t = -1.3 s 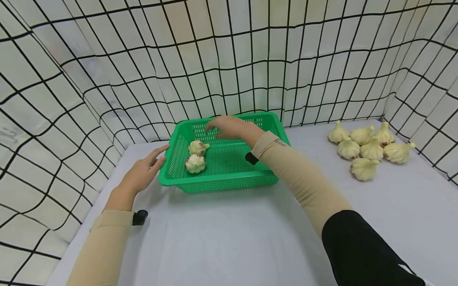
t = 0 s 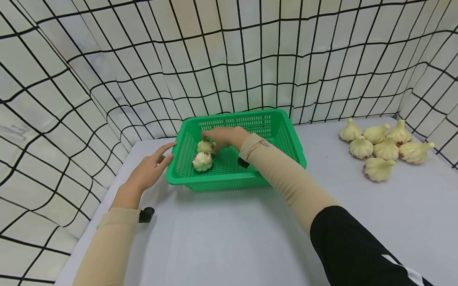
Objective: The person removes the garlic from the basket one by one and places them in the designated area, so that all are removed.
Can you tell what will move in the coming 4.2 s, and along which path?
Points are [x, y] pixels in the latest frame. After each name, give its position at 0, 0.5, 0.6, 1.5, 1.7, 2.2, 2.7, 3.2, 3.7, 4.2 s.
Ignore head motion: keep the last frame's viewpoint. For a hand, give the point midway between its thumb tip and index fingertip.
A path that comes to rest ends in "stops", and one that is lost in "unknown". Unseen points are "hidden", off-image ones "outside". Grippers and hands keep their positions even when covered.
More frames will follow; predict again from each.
white garlic bulb: [206, 147] [208, 150] [209, 150] [214, 144] [216, 142] [221, 141] [235, 142] [257, 142] [282, 145] [314, 146]
right hand: [200, 148] [200, 150] [202, 152] [205, 145] [206, 143] [213, 142] [226, 143] [249, 143] [274, 145] [305, 146]

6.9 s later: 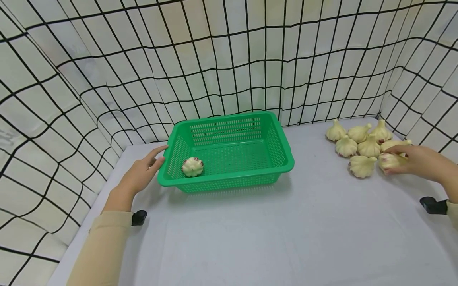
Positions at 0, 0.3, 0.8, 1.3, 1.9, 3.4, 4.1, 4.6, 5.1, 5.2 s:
right hand: [376, 162] [371, 163] [366, 165] [369, 161] [355, 146] [232, 147] [204, 158] [196, 164] [182, 163] [182, 163]

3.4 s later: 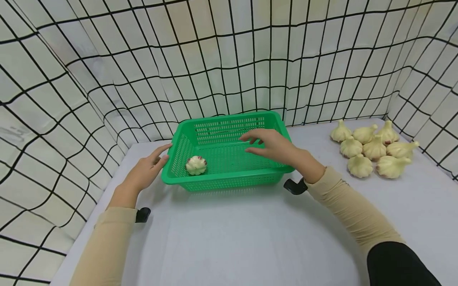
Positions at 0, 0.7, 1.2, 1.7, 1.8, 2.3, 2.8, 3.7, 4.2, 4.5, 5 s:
white garlic bulb: [196, 165] [196, 165] [196, 165] [194, 166] [194, 166] [195, 167] [196, 167] [205, 164] [213, 152] [221, 147] [242, 143]
right hand: [235, 147] [208, 157] [199, 162] [186, 161] [186, 162] [183, 166] [186, 170] [194, 164] [201, 153] [208, 149] [227, 143]

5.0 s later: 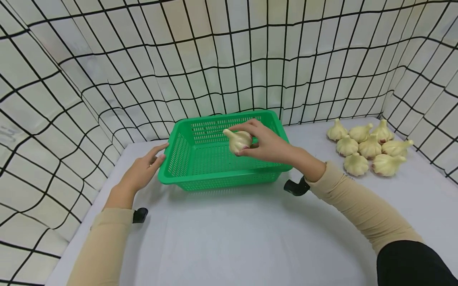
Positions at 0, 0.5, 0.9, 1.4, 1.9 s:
white garlic bulb: [239, 142] [261, 141] [281, 139] [314, 134] [361, 123]
right hand: [224, 143] [247, 141] [268, 139] [305, 135] [350, 127]

